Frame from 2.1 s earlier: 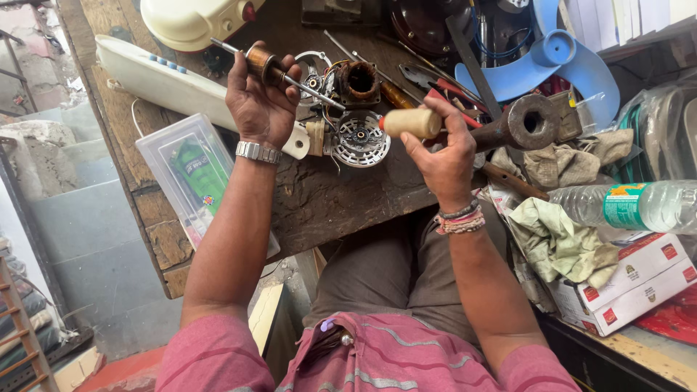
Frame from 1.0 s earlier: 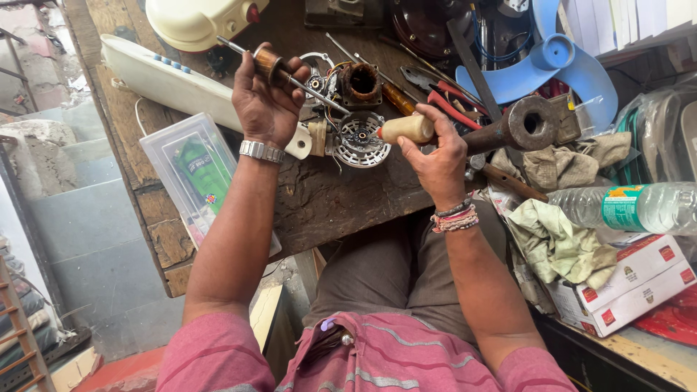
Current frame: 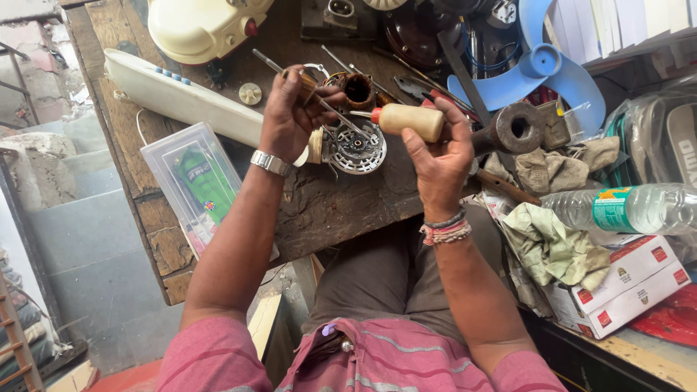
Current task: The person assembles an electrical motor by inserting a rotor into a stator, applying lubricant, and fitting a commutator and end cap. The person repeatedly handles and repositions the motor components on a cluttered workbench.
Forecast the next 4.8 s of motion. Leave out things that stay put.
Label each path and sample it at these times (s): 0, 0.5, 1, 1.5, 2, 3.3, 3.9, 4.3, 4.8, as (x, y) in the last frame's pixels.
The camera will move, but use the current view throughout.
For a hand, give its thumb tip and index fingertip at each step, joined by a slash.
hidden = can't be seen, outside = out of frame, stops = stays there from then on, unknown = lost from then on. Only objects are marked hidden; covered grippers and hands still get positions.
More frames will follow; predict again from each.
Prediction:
copper-colored rotor with steel shaft: (304, 87) (315, 92) (314, 94) (272, 78) (270, 79) stops
oil bottle with red nozzle cap: (409, 121) (389, 118) (389, 120) (412, 142) (391, 141) (398, 153) (394, 66) (376, 59) (376, 59)
round slotted metal motor housing: (357, 147) (357, 147) (357, 147) (357, 147) (357, 147) (357, 147) (357, 147) (354, 153) (342, 165)
left hand: (290, 71)/(302, 70) (297, 76)/(316, 80) (300, 78)/(316, 81) (240, 63)/(276, 70) (237, 65)/(274, 72) (237, 64)/(275, 68) (233, 65)/(269, 67) stops
right hand: (407, 132)/(437, 101) (384, 130)/(413, 97) (384, 134)/(412, 96) (408, 149)/(433, 121) (387, 149)/(409, 121) (411, 166)/(399, 153) (387, 105)/(419, 71) (353, 169)/(385, 125) (370, 121)/(344, 62)

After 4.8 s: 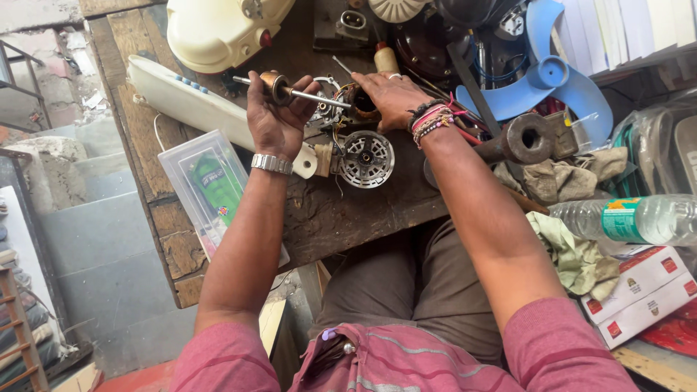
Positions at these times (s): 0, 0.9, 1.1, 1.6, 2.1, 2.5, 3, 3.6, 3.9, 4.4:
copper-colored rotor with steel shaft: (278, 88) (289, 86) (290, 86) (299, 90) (304, 90) (320, 97) (364, 135) (377, 153) (378, 155) (376, 160)
stator with copper windings: (365, 103) (371, 152) (370, 155) (369, 159) (368, 165) (370, 168) stops
round slotted metal motor housing: (365, 159) (365, 159) (365, 159) (365, 159) (357, 181) (371, 180) (371, 180) (375, 184) stops
left hand: (246, 77)/(279, 76) (259, 75)/(288, 68) (258, 74)/(290, 69) (281, 78)/(299, 71) (287, 78)/(304, 70) (309, 91)/(317, 75) (380, 151)/(369, 117) (391, 174)/(385, 135) (392, 176)/(386, 138) (387, 183)/(389, 142)
right hand: (380, 129)/(355, 70) (368, 176)/(375, 117) (369, 178)/(376, 117) (375, 181)/(370, 120) (368, 186)/(375, 128) (381, 198)/(413, 143) (405, 212)/(425, 179) (407, 199)/(425, 170) (410, 189)/(426, 162) (380, 164)/(384, 149)

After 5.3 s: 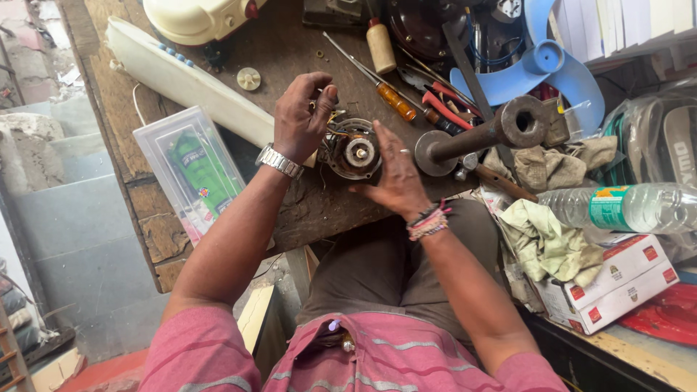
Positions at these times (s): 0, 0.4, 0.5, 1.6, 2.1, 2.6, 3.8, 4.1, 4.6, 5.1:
copper-colored rotor with steel shaft: (359, 152) (362, 137) (360, 136) (383, 79) (356, 108) (397, 142) (402, 137) (408, 132) (388, 120) (384, 124)
stator with copper windings: (358, 156) (359, 148) (359, 148) (384, 96) (360, 114) (393, 145) (393, 139) (397, 135) (388, 128) (384, 126)
round slotted metal motor housing: (353, 168) (347, 161) (345, 160) (381, 130) (347, 134) (371, 147) (368, 143) stops
spoked metal motor end cap: (318, 107) (309, 97) (314, 93) (330, 75) (304, 55) (369, 75) (362, 72) (361, 72) (357, 67) (355, 59)
long white fan stand with blue buttons: (196, 90) (196, 90) (196, 90) (196, 90) (180, 47) (259, 25) (267, 34) (267, 36) (262, 23) (252, 17)
left hand: (334, 89)/(328, 80) (333, 93)/(328, 91) (328, 97)/(324, 96) (353, 122)/(366, 163) (315, 91)/(341, 86) (346, 105)/(367, 111) (342, 104)/(349, 102) (344, 105)/(349, 104) (354, 115)/(356, 105) (353, 115)/(354, 102)
right hand: (349, 191)/(377, 119) (350, 173)/(365, 117) (349, 171)/(365, 115) (374, 129)/(385, 74) (352, 146)/(372, 78) (367, 169)/(415, 121) (374, 161)/(406, 109) (378, 160)/(409, 106) (373, 155)/(408, 95) (388, 158)/(406, 104)

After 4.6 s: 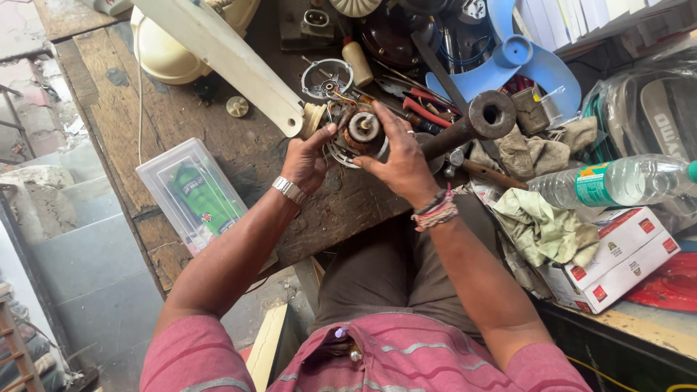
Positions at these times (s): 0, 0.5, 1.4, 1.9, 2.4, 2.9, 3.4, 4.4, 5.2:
copper-colored rotor with steel shaft: (364, 127) (360, 132) (364, 141) (361, 122) (364, 114) (363, 113) (364, 117) (412, 192) (408, 210)
stator with copper windings: (363, 135) (358, 134) (363, 141) (361, 128) (363, 122) (362, 121) (363, 124) (406, 194) (403, 212)
round slotted metal motor housing: (352, 152) (352, 150) (355, 152) (358, 152) (360, 150) (361, 150) (361, 151) (389, 206) (387, 220)
spoked metal motor end cap: (328, 82) (323, 75) (330, 75) (328, 81) (330, 87) (330, 85) (330, 86) (362, 151) (363, 168)
long white fan stand with blue buttons: (229, 54) (219, 51) (224, 49) (226, 53) (229, 56) (228, 55) (227, 57) (260, 129) (233, 163)
clear plastic box with green contents: (198, 200) (198, 200) (198, 200) (198, 200) (198, 200) (198, 200) (198, 200) (198, 200) (219, 222)
left hand: (331, 127)/(333, 118) (329, 128)/(331, 115) (334, 128)/(327, 110) (329, 124)/(329, 114) (327, 124)/(330, 117) (326, 124)/(331, 117) (327, 125)/(329, 115) (255, 156)/(242, 172) (220, 227)/(166, 208)
right hand: (355, 163)/(378, 101) (368, 164)/(377, 111) (380, 159)/(385, 123) (370, 161)/(364, 145) (361, 156)/(358, 145) (359, 157)/(358, 144) (385, 136)/(382, 125) (423, 198)/(407, 165) (420, 217)/(403, 179)

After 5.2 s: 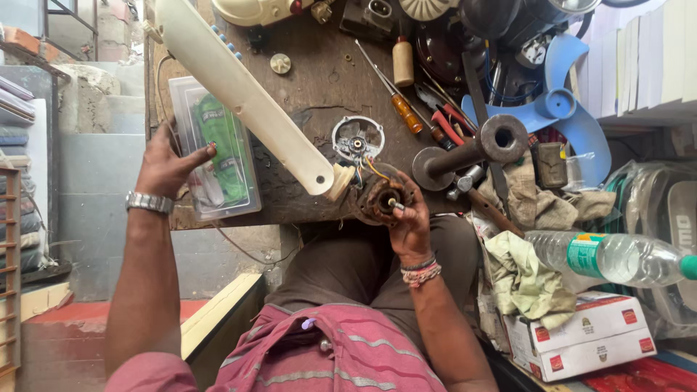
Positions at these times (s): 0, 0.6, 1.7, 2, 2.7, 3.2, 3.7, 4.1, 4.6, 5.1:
copper-colored rotor with steel shaft: (390, 201) (384, 155) (329, 142) stops
oil bottle with red nozzle cap: (403, 63) (403, 63) (403, 63) (403, 63) (403, 63) (403, 63) (403, 63) (402, 63) (425, 71) (346, 96)
stator with copper windings: (384, 201) (380, 158) (328, 145) stops
round slotted metal motor housing: (368, 206) (363, 172) (329, 168) stops
spoked metal motor end cap: (358, 140) (339, 106) (271, 87) (271, 87) (276, 96) (272, 100) (283, 82) (292, 83) (283, 78) (283, 87)
long white fan stand with blue buttons: (245, 96) (236, 72) (181, 146) (172, 142) stops
clear plastic box with green contents: (215, 147) (270, 132) (274, 163) stops
left hand: (215, 154)/(176, 120) (243, 100)/(239, 86) (285, 130)/(264, 106) (266, 96)/(230, 60) (275, 68)/(260, 67) (251, 50)/(231, 28) (263, 51)/(277, 63) (278, 57)/(291, 70) (263, 42)/(284, 58) (266, 51)/(292, 72)
right hand: (397, 212)/(398, 173) (395, 165)/(391, 132) (340, 144)/(344, 116) (380, 156)/(390, 137) (336, 110)/(344, 77) (295, 84)/(290, 71) (379, 125)/(388, 108) (394, 81)/(418, 67) (420, 79)/(427, 70) (330, 108)/(347, 75)

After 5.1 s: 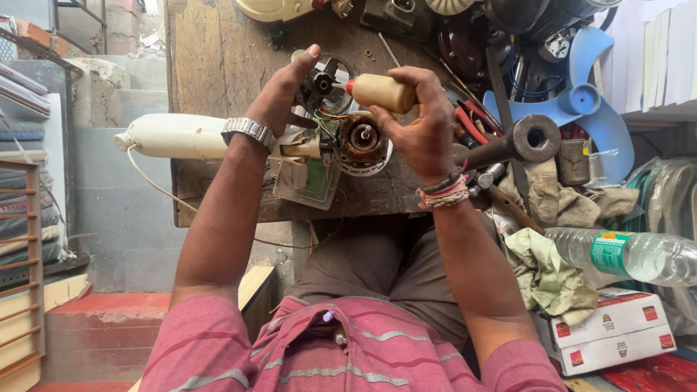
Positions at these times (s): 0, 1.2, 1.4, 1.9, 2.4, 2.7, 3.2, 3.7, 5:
oil bottle with red nozzle cap: (381, 93) (371, 93) (370, 93) (361, 90) (370, 93) (363, 92) (363, 91) (364, 98) (433, 158)
right hand: (372, 105)/(394, 73) (362, 106)/(382, 73) (360, 107)/(379, 73) (353, 105)/(370, 71) (361, 108)/(378, 74) (354, 109)/(371, 74) (352, 106)/(369, 71) (353, 111)/(370, 76) (426, 167)/(461, 140)

